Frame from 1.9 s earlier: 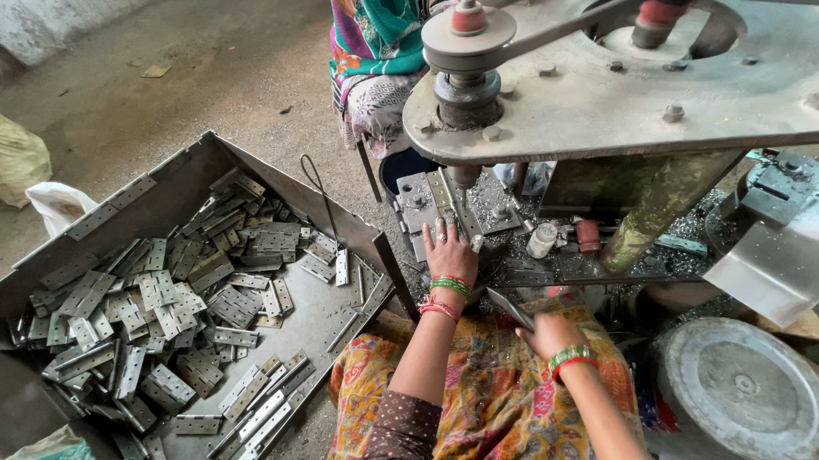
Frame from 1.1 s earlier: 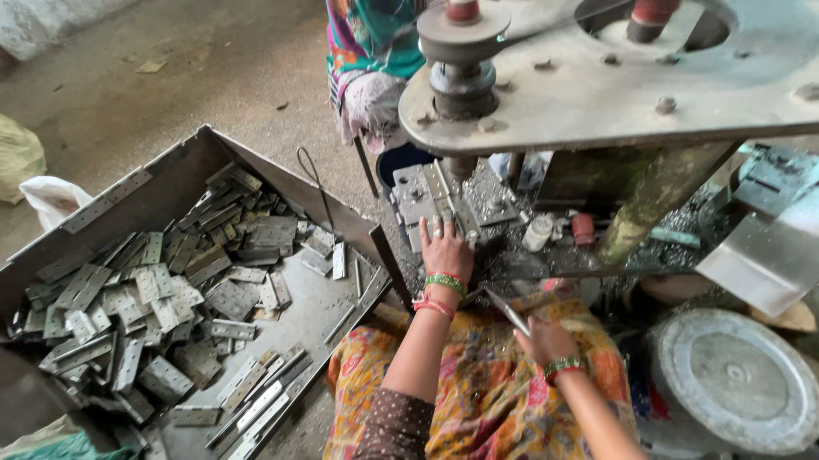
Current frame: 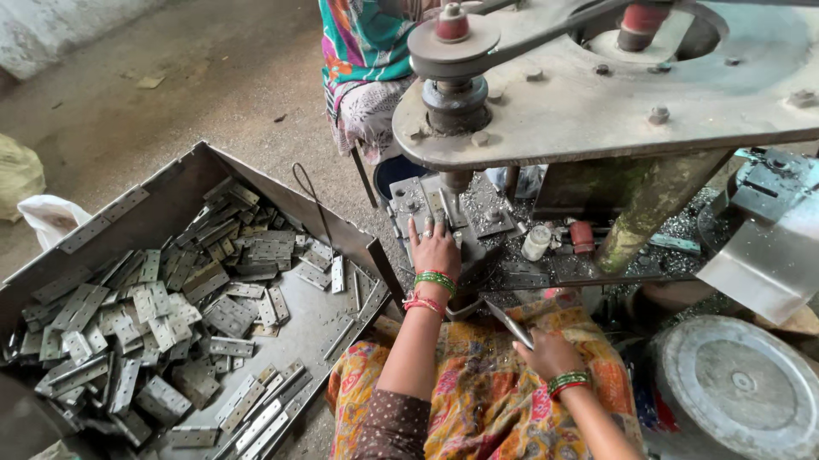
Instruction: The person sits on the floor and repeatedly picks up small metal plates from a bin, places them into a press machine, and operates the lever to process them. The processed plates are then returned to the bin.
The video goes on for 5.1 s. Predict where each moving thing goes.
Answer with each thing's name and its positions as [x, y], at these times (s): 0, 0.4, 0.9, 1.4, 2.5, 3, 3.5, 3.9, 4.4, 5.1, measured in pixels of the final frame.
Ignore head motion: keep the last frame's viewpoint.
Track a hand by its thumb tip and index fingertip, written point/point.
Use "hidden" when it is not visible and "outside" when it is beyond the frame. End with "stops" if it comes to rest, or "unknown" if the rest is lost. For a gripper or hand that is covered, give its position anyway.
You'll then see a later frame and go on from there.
metal press lever handle: [508, 323] [504, 307] [509, 302] [509, 301] [506, 313] [507, 316] [505, 302] [507, 314] [508, 314] [520, 299]
steel hinge plate: [439, 208] [436, 192] [454, 224] [459, 233] [455, 226] [451, 223] [451, 216] [450, 216] [445, 201] [446, 197]
left hand: [448, 235]/[446, 230] [448, 228]/[448, 227] [475, 262]/[468, 257] [465, 245]/[463, 242] [465, 252]/[456, 239] [460, 250]/[454, 236] [458, 242]/[454, 236] [456, 243]/[453, 234] [453, 236]/[452, 232] [401, 298]/[397, 279]
right hand: [516, 341]/[533, 344] [512, 334]/[531, 338] [523, 300]/[540, 302] [524, 289]/[539, 289] [510, 333]/[537, 332] [517, 340]/[536, 336] [510, 327]/[529, 324] [513, 332]/[534, 333] [513, 336]/[531, 338] [525, 323]/[550, 323]

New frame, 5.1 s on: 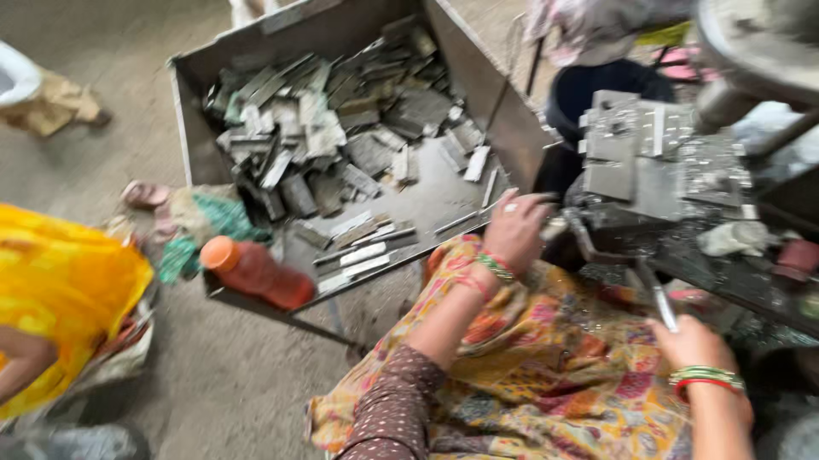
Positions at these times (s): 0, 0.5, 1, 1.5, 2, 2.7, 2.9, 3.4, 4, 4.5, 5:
metal press lever handle: [658, 296] [664, 291] [662, 298] [647, 297] [655, 297] [647, 295] [653, 300] [647, 296] [648, 296] [644, 296] [640, 305]
steel hinge plate: [363, 254] [357, 261] [370, 233] [536, 169] [654, 206] [677, 222] [689, 233] [676, 206] [665, 192] [667, 181] [668, 170]
left hand: [538, 232]/[545, 211] [357, 275]/[365, 260] [359, 251]/[361, 245] [502, 190]/[519, 172] [604, 223]/[602, 185] [646, 248]/[661, 225] [641, 252]/[670, 231] [638, 245]/[659, 225] [633, 218]/[628, 209] [633, 215]/[629, 204] [635, 203]/[633, 193]
right hand: [650, 323]/[677, 336] [658, 318]/[691, 334] [655, 322]/[683, 336] [641, 324]/[663, 335] [649, 322]/[670, 328] [666, 333]/[667, 334] [666, 334]/[671, 335] [662, 333]/[669, 335] [648, 327]/[665, 335] [641, 328]/[661, 338] [636, 328]/[658, 340]

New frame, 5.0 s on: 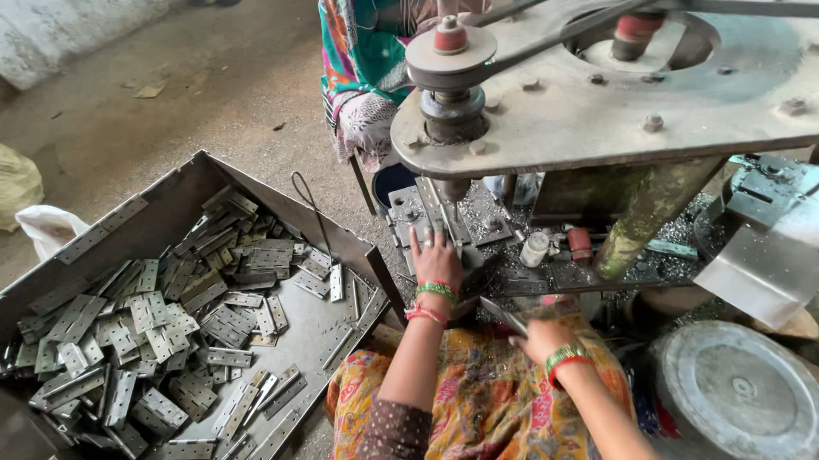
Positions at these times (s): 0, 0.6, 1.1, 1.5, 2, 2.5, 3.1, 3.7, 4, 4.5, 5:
steel hinge plate: [442, 220] [439, 211] [437, 206] [480, 260] [458, 240] [462, 243] [454, 224] [447, 220] [436, 205] stops
left hand: [450, 245]/[447, 237] [451, 243]/[449, 237] [450, 234]/[448, 228] [478, 289]/[475, 282] [462, 259]/[457, 237] [471, 268]/[457, 252] [466, 260]/[452, 244] [454, 258]/[449, 250] [445, 241]/[443, 236] [444, 242]/[445, 235] [385, 320]/[380, 302]
right hand: [511, 338]/[532, 338] [511, 334]/[531, 335] [515, 329]/[534, 338] [526, 298]/[540, 300] [523, 296]/[537, 301] [521, 300]/[534, 305] [518, 349]/[534, 348] [516, 351]/[531, 349] [510, 338]/[525, 338] [510, 338]/[529, 338] [521, 336]/[543, 337]

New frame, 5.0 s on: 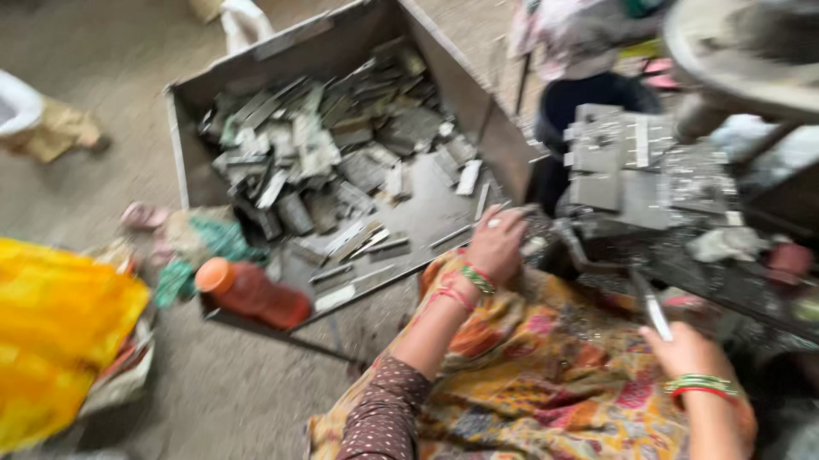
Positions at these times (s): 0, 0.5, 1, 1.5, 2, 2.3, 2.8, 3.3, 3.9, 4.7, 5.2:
metal press lever handle: [650, 304] [668, 300] [673, 303] [665, 309] [644, 301] [651, 295] [640, 317] [639, 312] [635, 314] [639, 312] [640, 304]
steel hinge plate: [348, 236] [343, 238] [356, 235] [368, 232] [613, 183] [667, 213] [666, 187] [654, 177] [657, 147] [661, 140] [666, 128]
left hand: [515, 244]/[519, 225] [345, 247]/[349, 233] [354, 247]/[359, 240] [362, 238]/[364, 230] [581, 194]/[578, 165] [644, 259]/[625, 240] [637, 221]/[632, 209] [620, 208]/[623, 202] [624, 193]/[622, 188] [627, 185]/[627, 183] [626, 177]/[624, 181]
right hand: [645, 329]/[667, 342] [661, 325]/[691, 339] [665, 327]/[692, 345] [660, 335]/[685, 346] [641, 330]/[666, 339] [646, 326]/[669, 332] [646, 339]/[660, 352] [640, 337]/[656, 351] [635, 338]/[649, 353] [637, 338]/[653, 348] [635, 338]/[650, 344]

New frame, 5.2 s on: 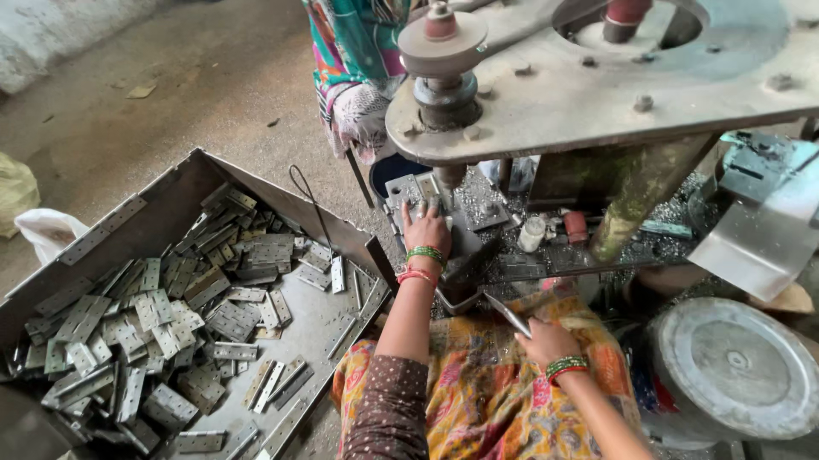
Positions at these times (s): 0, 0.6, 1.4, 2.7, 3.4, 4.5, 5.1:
metal press lever handle: [508, 314] [507, 328] [510, 311] [511, 331] [505, 311] [508, 330] [516, 329]
steel hinge plate: [433, 190] [433, 198] [461, 245] [451, 233] [444, 215] [443, 213] [433, 213]
left hand: [440, 227]/[442, 230] [442, 231]/[443, 230] [458, 255]/[458, 251] [461, 261]/[457, 256] [454, 250]/[450, 248] [452, 242]/[447, 242] [453, 247]/[455, 248]
right hand: [518, 345]/[532, 343] [517, 345]/[532, 345] [524, 301]/[539, 302] [513, 346]/[529, 339] [511, 344]/[525, 343] [517, 344]/[532, 336] [523, 345]/[542, 344]

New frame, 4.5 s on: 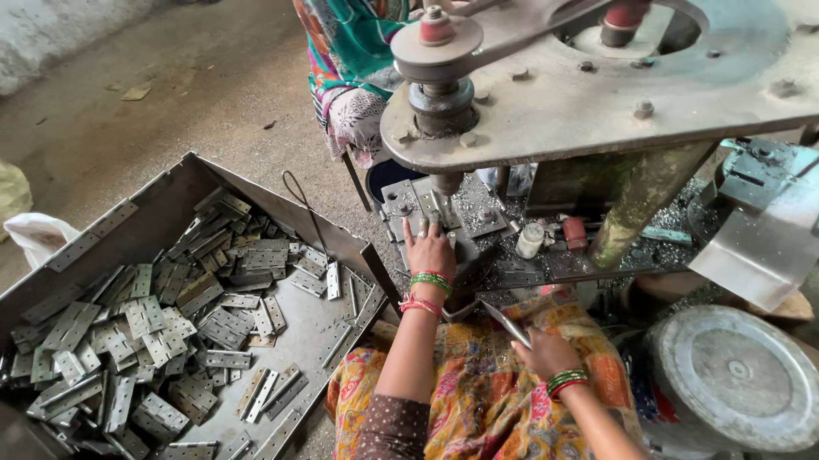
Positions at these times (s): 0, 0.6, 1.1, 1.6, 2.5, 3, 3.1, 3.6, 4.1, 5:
metal press lever handle: [505, 325] [513, 323] [516, 295] [518, 294] [520, 296] [511, 305] [508, 305] [503, 312] [501, 301] [507, 308]
steel hinge plate: [438, 208] [427, 208] [429, 194] stops
steel hinge plate: [251, 394] [251, 394] [251, 394] [259, 379] [280, 359] [268, 350] [284, 296] [445, 243] [444, 229] [437, 210]
left hand: [447, 237]/[442, 237] [449, 242]/[450, 243] [282, 371]/[273, 362] [284, 397]/[265, 383] [280, 360]/[276, 359] [289, 358]/[282, 346] [298, 328]/[302, 307] [455, 266]/[440, 244] [459, 253]/[447, 241] [450, 248]/[448, 244]
right hand: [514, 338]/[529, 330] [520, 339]/[539, 337] [520, 317]/[541, 316] [521, 317]/[549, 318] [522, 318]/[550, 323] [518, 326]/[541, 327] [515, 327]/[537, 328] [509, 334]/[530, 332] [510, 325]/[531, 324] [517, 337]/[530, 343]

